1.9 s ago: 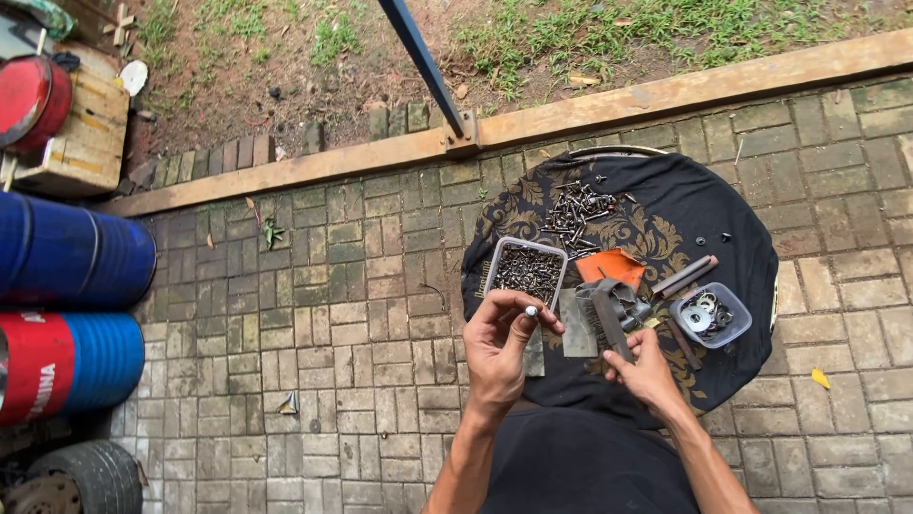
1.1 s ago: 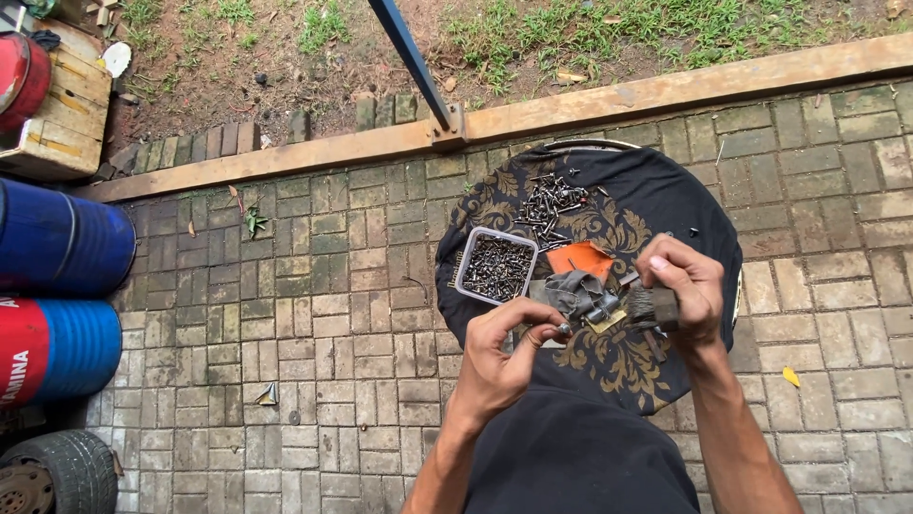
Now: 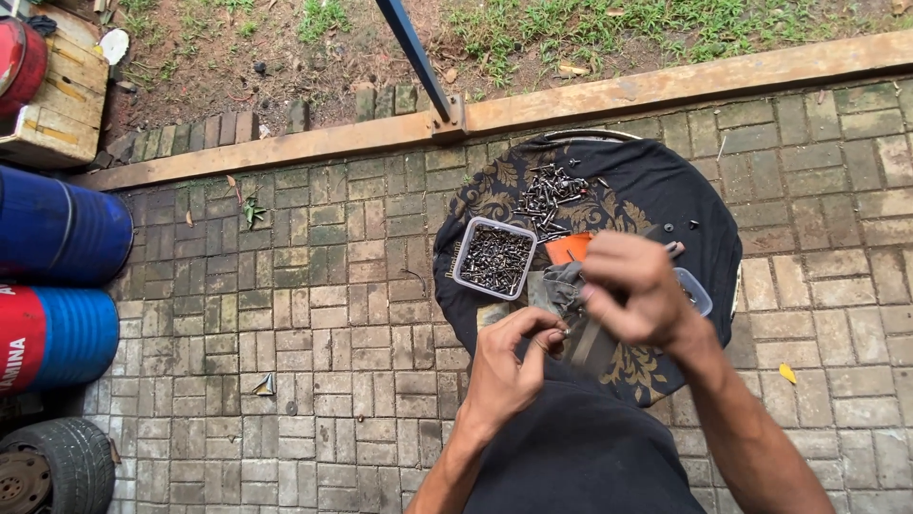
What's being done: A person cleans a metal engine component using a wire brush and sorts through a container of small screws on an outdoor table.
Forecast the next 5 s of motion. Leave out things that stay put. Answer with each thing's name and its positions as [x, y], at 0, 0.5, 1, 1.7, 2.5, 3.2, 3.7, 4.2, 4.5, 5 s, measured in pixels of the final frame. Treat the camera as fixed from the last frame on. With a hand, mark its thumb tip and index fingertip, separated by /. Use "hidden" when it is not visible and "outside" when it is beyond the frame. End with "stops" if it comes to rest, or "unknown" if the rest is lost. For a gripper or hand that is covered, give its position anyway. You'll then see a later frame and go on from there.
wooden-handled wire brush: [605, 321] [592, 368] [574, 407] [580, 386] [617, 316] [607, 319] [605, 315] [581, 363] [579, 376] [588, 336]
small metal bolt: [561, 333] [556, 346] [553, 352] [549, 359] [555, 382] [555, 371] [555, 375] [549, 365] stops
left hand: [550, 332]/[563, 334] [550, 337]/[558, 339] [532, 343]/[544, 342] [546, 354]/[550, 357] [543, 376]/[550, 372] [543, 367]/[551, 366] [542, 369]/[552, 370] [540, 365]/[546, 363] [545, 358]/[551, 357] [534, 364]/[546, 363]
right hand: [587, 291]/[611, 296] [560, 331]/[590, 338] [543, 391]/[568, 394] [552, 353]/[584, 361] [595, 282]/[618, 295] [586, 293]/[608, 300] [587, 282]/[610, 287] [560, 339]/[584, 340] [552, 340]/[580, 350] [566, 301]/[592, 306]

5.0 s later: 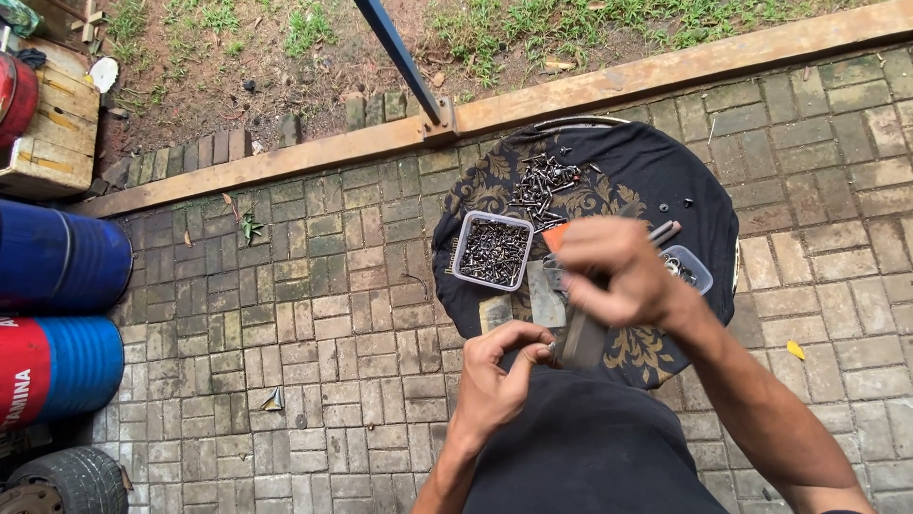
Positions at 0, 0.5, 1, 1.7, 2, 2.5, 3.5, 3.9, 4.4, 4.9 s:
wooden-handled wire brush: [591, 311] [597, 286] [565, 411] [583, 352] [584, 336] [616, 296] [583, 298] [570, 370] [563, 383] [575, 318]
small metal bolt: [551, 348] [558, 352] [557, 348] [556, 342] [556, 339] [569, 345] [550, 329] [549, 332] [549, 337] [549, 341]
left hand: [539, 346]/[551, 344] [549, 348]/[558, 352] [544, 353]/[540, 349] [543, 335]/[550, 333] [550, 339]/[556, 337] [557, 341]/[566, 344] [548, 324]/[552, 330] [539, 320]/[549, 326] [544, 332]/[555, 310] [549, 332]/[552, 339]
right hand: [566, 278]/[592, 281] [570, 249]/[599, 256] [539, 407]/[552, 403] [564, 322]/[590, 328] [565, 307]/[593, 311] [595, 258]/[621, 270] [568, 269]/[577, 280] [539, 348]/[556, 358] [533, 374]/[549, 374] [552, 288]/[565, 298]

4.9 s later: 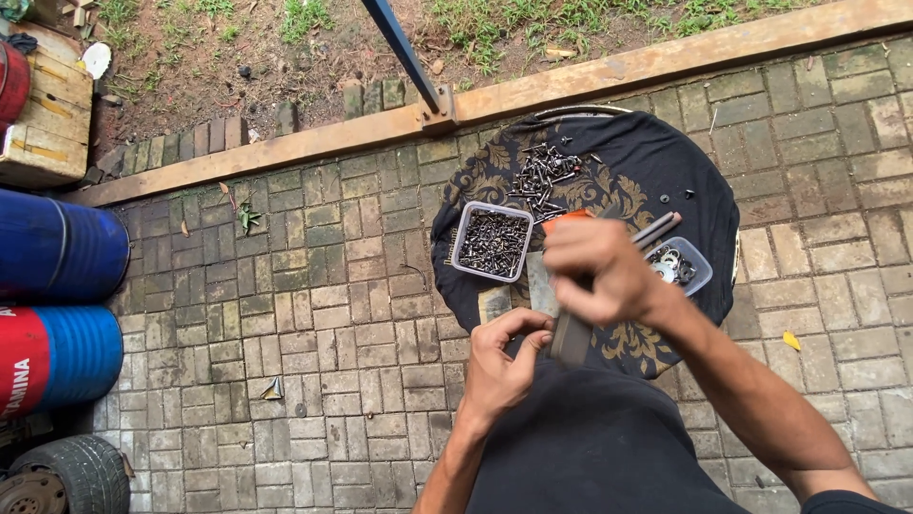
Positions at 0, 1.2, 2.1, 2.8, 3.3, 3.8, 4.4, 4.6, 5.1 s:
wooden-handled wire brush: [576, 310] [575, 338] [584, 311] [602, 274] [586, 285] [574, 310] [589, 299] [609, 276] [613, 270]
small metal bolt: [549, 333] hidden [554, 316] [553, 321] [550, 317] [551, 313] [555, 322] stops
left hand: [550, 323]/[552, 331] [541, 319]/[551, 319] [547, 311]/[553, 316] [549, 316]/[556, 323] [549, 313]/[557, 317] [547, 307]/[554, 309] [555, 316]/[561, 323] [542, 319]/[554, 325] [546, 320]/[554, 328]
right hand: [553, 280]/[566, 289] [553, 308]/[585, 315] [565, 286]/[563, 296] [590, 246]/[613, 264] [572, 260]/[584, 269] [555, 281]/[571, 294] [573, 267]/[589, 281] [599, 253]/[612, 263] [605, 236]/[619, 252]

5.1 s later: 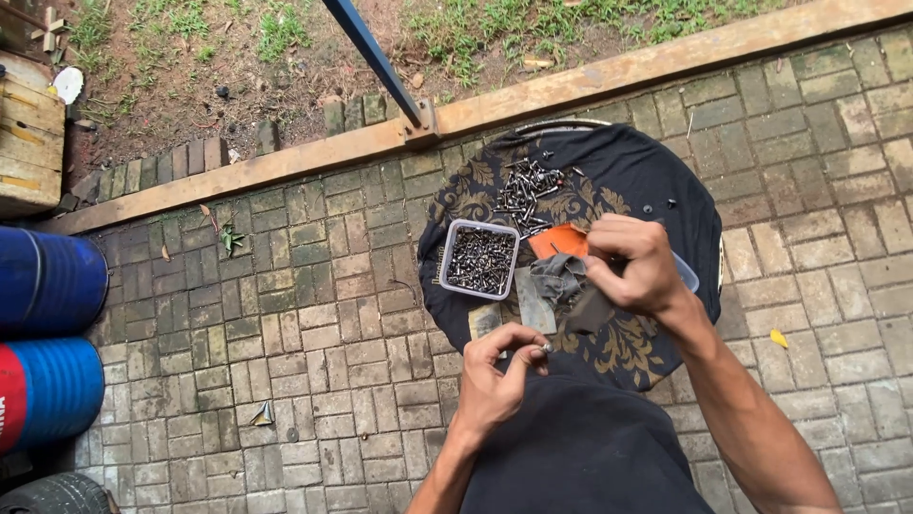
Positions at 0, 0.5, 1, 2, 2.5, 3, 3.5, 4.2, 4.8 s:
wooden-handled wire brush: [601, 290] [582, 314] [574, 336] [578, 324] [567, 367] [581, 353] [602, 346] [628, 354] [621, 349]
small metal bolt: [545, 347] [546, 341] [548, 335] [539, 351] [547, 332] [542, 324] hidden hidden hidden
left hand: [536, 344]/[545, 351] [535, 338]/[545, 342] [545, 331]/[552, 337] [537, 342]/[544, 350] [539, 320]/[548, 330] [547, 316]/[551, 328] [482, 275]/[488, 272] [653, 282]/[655, 264] [642, 289]/[636, 273]
right hand: [591, 256]/[605, 272] [567, 287]/[591, 294] [553, 304]/[571, 317] [565, 292]/[589, 308] [526, 339]/[554, 338] [542, 325]/[553, 346] [589, 314]/[587, 332] [616, 327]/[633, 352] [616, 321]/[617, 343]

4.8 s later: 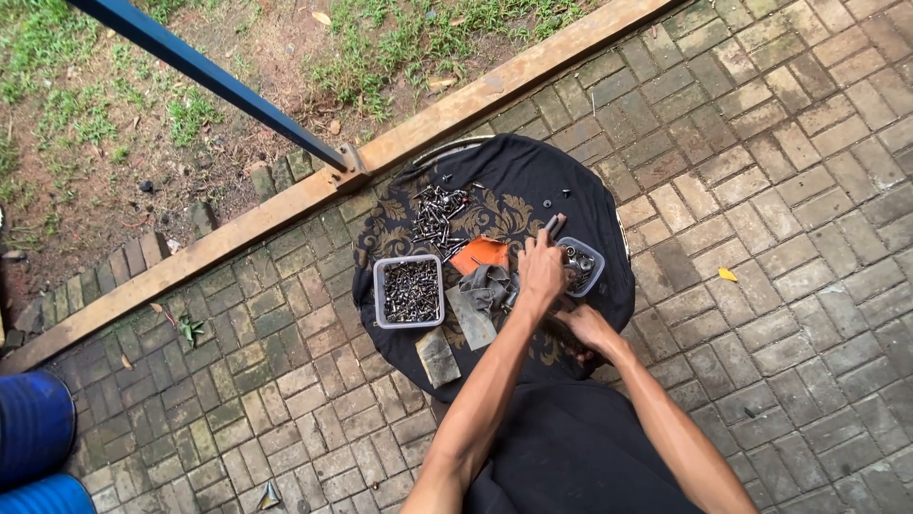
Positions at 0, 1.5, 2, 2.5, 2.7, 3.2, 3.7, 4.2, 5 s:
wooden-handled wire brush: [573, 337] [570, 331] [575, 337] [579, 352] [580, 359] [543, 343] [369, 398] [344, 352] [320, 388]
flat metal washer: hidden [566, 249] [574, 209] [550, 209] [514, 260] [353, 337] [350, 350] [361, 365] [353, 365]
left hand: [571, 277]/[562, 264] [574, 244]/[565, 261] [567, 199]/[575, 198] [543, 208]/[560, 213] [513, 267]/[518, 259] [352, 341]/[372, 335] [339, 349]/[366, 334] [355, 357]/[359, 369] [344, 358]/[350, 374]
right hand: [563, 312]/[569, 332] [559, 314]/[566, 342] [555, 309]/[565, 344] [552, 299]/[565, 324] [548, 302]/[562, 317] [558, 321]/[542, 331] [351, 376]/[375, 374] [330, 336]/[347, 345] [298, 393]/[319, 393]

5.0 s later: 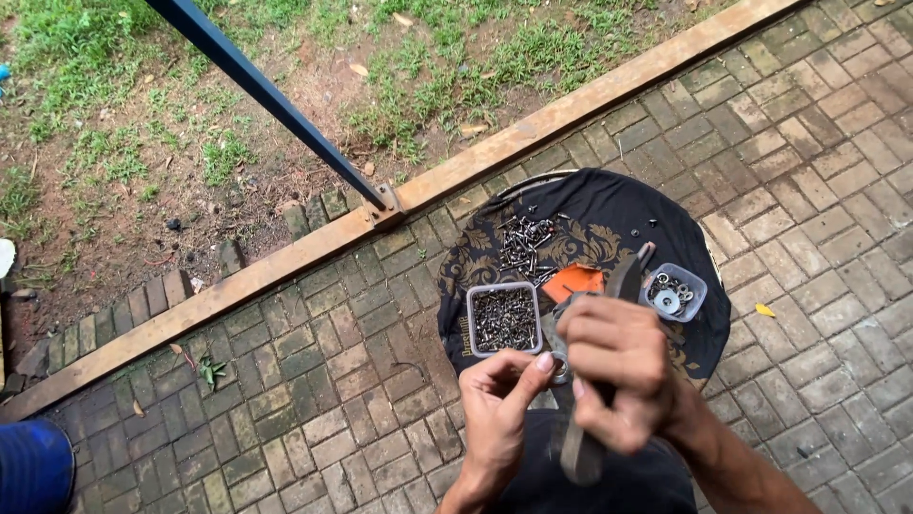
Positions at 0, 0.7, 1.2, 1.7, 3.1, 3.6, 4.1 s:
wooden-handled wire brush: [599, 374] [605, 361] [644, 313] [604, 381] [624, 380] [627, 383] [612, 381]
flat metal washer: [556, 367] [558, 370] [545, 369] [545, 345] [566, 344] [567, 346] [570, 350]
left hand: [548, 359]/[550, 376] [553, 362]/[554, 382] [533, 361]/[539, 369] [533, 344]/[544, 344] [564, 355]/[559, 347] [558, 346]/[562, 358] [569, 351]/[572, 357]
right hand: [578, 379]/[593, 380] [584, 354]/[605, 359] [632, 291]/[653, 306] [566, 357]/[564, 353] [595, 337]/[581, 341] [597, 337]/[584, 343] [571, 342]/[580, 359]

